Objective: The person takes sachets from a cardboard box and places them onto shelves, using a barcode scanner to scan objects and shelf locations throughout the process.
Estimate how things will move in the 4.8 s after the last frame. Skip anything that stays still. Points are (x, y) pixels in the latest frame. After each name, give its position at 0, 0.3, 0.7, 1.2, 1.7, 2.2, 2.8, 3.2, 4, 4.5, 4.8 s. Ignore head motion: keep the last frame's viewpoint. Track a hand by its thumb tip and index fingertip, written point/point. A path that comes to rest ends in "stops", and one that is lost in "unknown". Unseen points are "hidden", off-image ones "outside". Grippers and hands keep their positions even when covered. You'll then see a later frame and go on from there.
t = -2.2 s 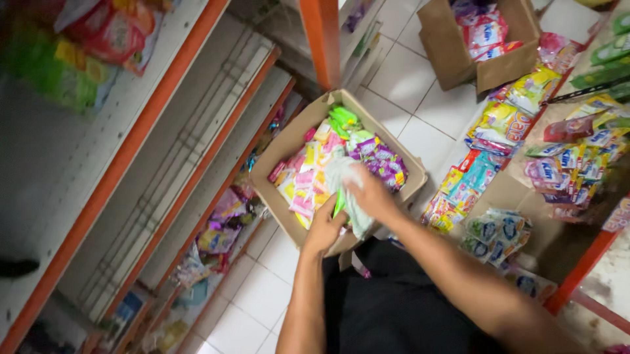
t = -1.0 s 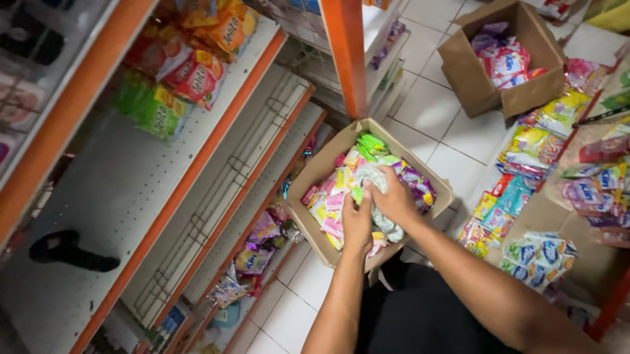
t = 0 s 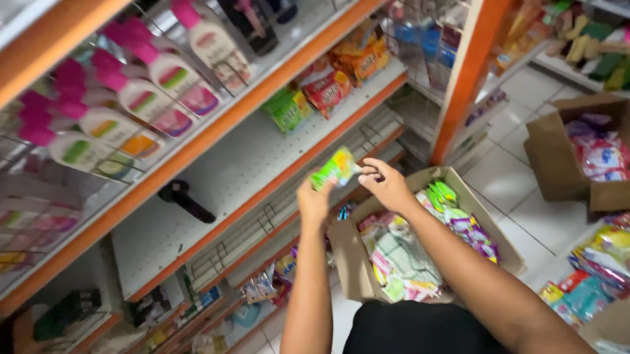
green checked cloth: (406, 256) (406, 256) (406, 256) (435, 244) (520, 309) (577, 321) (495, 234) (500, 268) (407, 313) (444, 288) (472, 250)
green Jelita sachet: (335, 169) (297, 118) (303, 121) (289, 130) (278, 147) hidden hidden hidden hidden hidden hidden
green Jelita sachet: hidden hidden hidden hidden hidden (473, 209) (478, 251) (482, 286) (440, 315) (425, 292) (437, 259)
left hand: (333, 179)/(324, 171) (295, 127)/(282, 118) (314, 125)/(281, 114) (324, 133)/(280, 123) (456, 210)/(451, 214) (485, 218)/(476, 223) (477, 270)/(486, 274) (463, 294)/(473, 286) (406, 297)/(421, 298) (419, 296)/(424, 285) (429, 259)/(431, 252)
right hand: (362, 179)/(365, 163) (391, 241)/(398, 244) (440, 267)/(443, 276) (440, 269)/(445, 256) (519, 318)/(521, 322) outside (492, 254)/(500, 237) (495, 237)/(497, 253) (433, 316)/(425, 298) (435, 268)/(436, 261) (457, 255)/(451, 243)

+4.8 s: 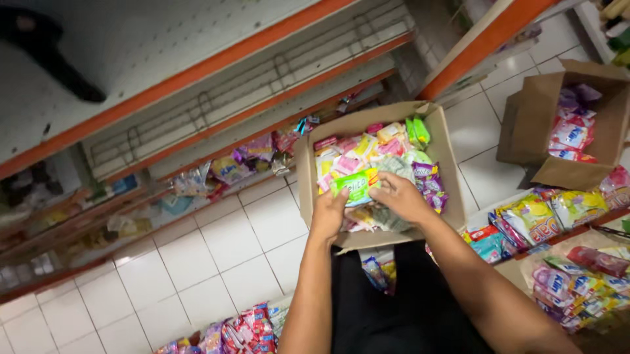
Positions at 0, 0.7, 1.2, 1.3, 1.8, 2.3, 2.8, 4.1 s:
green checked cloth: (392, 192) (392, 192) (382, 191) (378, 192) (395, 212) (456, 249) (422, 199) (369, 213)
green Jelita sachet: (354, 186) outside outside outside outside stops
green Jelita sachet: hidden hidden hidden hidden hidden (400, 135) (399, 166) hidden
left hand: (346, 187)/(351, 180) outside outside outside (334, 114)/(327, 119) (409, 142)/(403, 151) (389, 172)/(392, 164) (339, 194)/(338, 199)
right hand: (373, 188)/(373, 176) (378, 130)/(374, 126) (392, 194)/(396, 187) (385, 193)/(392, 184) (432, 232)/(433, 230) (481, 267)/(482, 269) (443, 208)/(445, 195) (370, 205)/(370, 198)

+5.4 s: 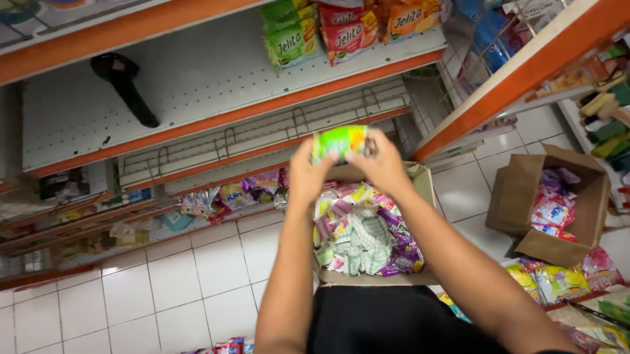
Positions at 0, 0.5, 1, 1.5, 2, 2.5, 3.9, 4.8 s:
green checked cloth: (362, 241) (362, 241) (362, 241) (362, 241) (388, 242) (440, 280) (379, 298) (305, 288)
green Jelita sachet: (341, 144) (306, 55) (312, 51) hidden hidden hidden hidden hidden
green Jelita sachet: (410, 190) (410, 190) (410, 190) (410, 190) (410, 190) (410, 190) (370, 287) (331, 274)
left hand: (335, 156)/(329, 144) (304, 73)/(281, 58) (315, 74)/(283, 57) (357, 199)/(346, 191) (425, 263)/(429, 266) (395, 222)/(398, 226) (365, 289)/(370, 292) (300, 286)/(310, 274)
right hand: (348, 155)/(355, 134) (315, 68)/(334, 50) (361, 152)/(367, 147) (403, 263)/(411, 264) (423, 259)/(416, 263) (476, 281)/(467, 279) (371, 263)/(369, 256) (309, 289)/(315, 269)

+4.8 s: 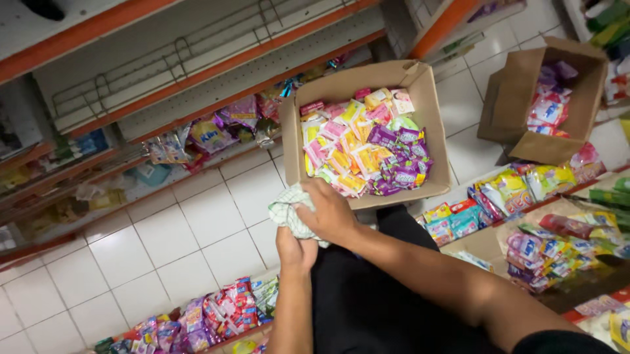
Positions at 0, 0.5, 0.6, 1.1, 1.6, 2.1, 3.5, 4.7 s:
green checked cloth: (293, 211) (358, 155) (365, 165) (371, 158) (371, 158) (376, 155) (364, 166) (323, 206)
green Jelita sachet: (320, 194) (296, 190) (298, 185) (312, 81) outside outside outside hidden
cardboard box of mixed sachets: (364, 138) (364, 138) (364, 138) (364, 138) (364, 138) (364, 138) (358, 147) (286, 176)
left hand: (287, 210)/(297, 196) (253, 207)/(279, 181) (259, 193)/(283, 176) (305, 96)/(294, 77) outside outside (300, 191)/(286, 185) (229, 215)/(216, 207)
right hand: (298, 209)/(302, 188) (363, 143)/(378, 127) (365, 152)/(377, 132) (335, 99)/(337, 74) (403, 185)/(400, 186) (391, 154)/(394, 149) (387, 170)/(397, 172) (366, 213)/(376, 213)

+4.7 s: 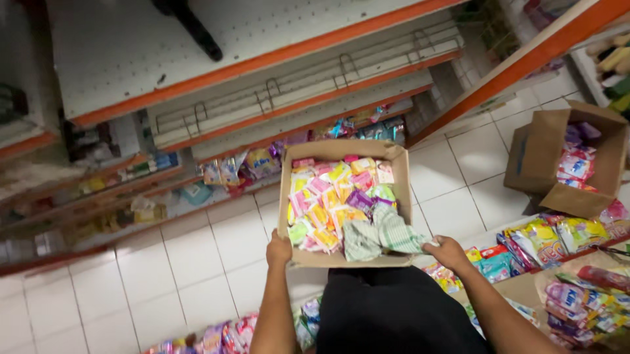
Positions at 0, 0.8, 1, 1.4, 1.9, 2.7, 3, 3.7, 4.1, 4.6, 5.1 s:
green checked cloth: (382, 234) (442, 189) (496, 194) (450, 233) (406, 236) (374, 221) (353, 229) (376, 242) (356, 219) (356, 219) (349, 219)
purple sachet: hidden hidden hidden hidden (365, 207) (379, 193) (370, 204) (353, 225) (343, 171) outside (313, 7)
left hand: (286, 236)/(274, 227) (373, 231)/(364, 226) (383, 225)/(372, 215) (370, 203)/(357, 191) (362, 214)/(357, 213) (365, 224)/(372, 220) (340, 222)/(347, 218) (333, 214)/(337, 203) (324, 187)/(323, 176) (309, 218)/(310, 216) (296, 226)/(295, 225)
right hand: (421, 246)/(429, 247) (497, 191)/(501, 187) (582, 220)/(586, 216) (503, 273)/(507, 271) (434, 289)/(422, 264) (378, 218)/(382, 204) (357, 229)/(356, 213) (384, 209)/(398, 197) (355, 175)/(360, 158) outside (338, 210)/(344, 198)

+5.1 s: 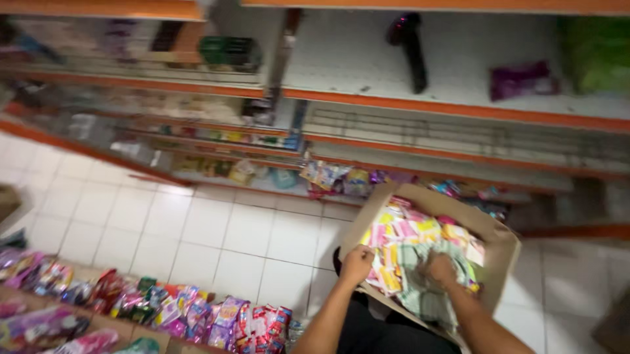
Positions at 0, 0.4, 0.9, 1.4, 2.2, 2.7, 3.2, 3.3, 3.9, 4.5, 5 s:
green checked cloth: (428, 280) (437, 293) (436, 296) (436, 283) outside outside (481, 345) (462, 310) (418, 249) (416, 270) (406, 269)
purple sachet: hidden hidden hidden hidden hidden (434, 303) (440, 304) (436, 300) (406, 276) (407, 230) (413, 249)
black barcode scanner: (409, 49) (409, 49) (408, 56) (420, 56) stops
left hand: (373, 256)/(372, 255) (404, 220)/(401, 223) (425, 54)/(398, 48) (398, 87)/(383, 76) (420, 280)/(407, 270) (432, 321)/(434, 307) (436, 303)/(428, 300) (444, 309)/(452, 302) (401, 268)/(392, 270) (411, 235)/(405, 234) (434, 134)/(420, 130)
right hand: (417, 265)/(428, 258) (431, 286)/(430, 289) (455, 321)/(459, 327) (425, 311)/(437, 300) outside outside (489, 353)/(494, 349) (464, 320)/(476, 314) (443, 236)/(437, 235) (419, 260)/(421, 257) (420, 258)/(430, 247)

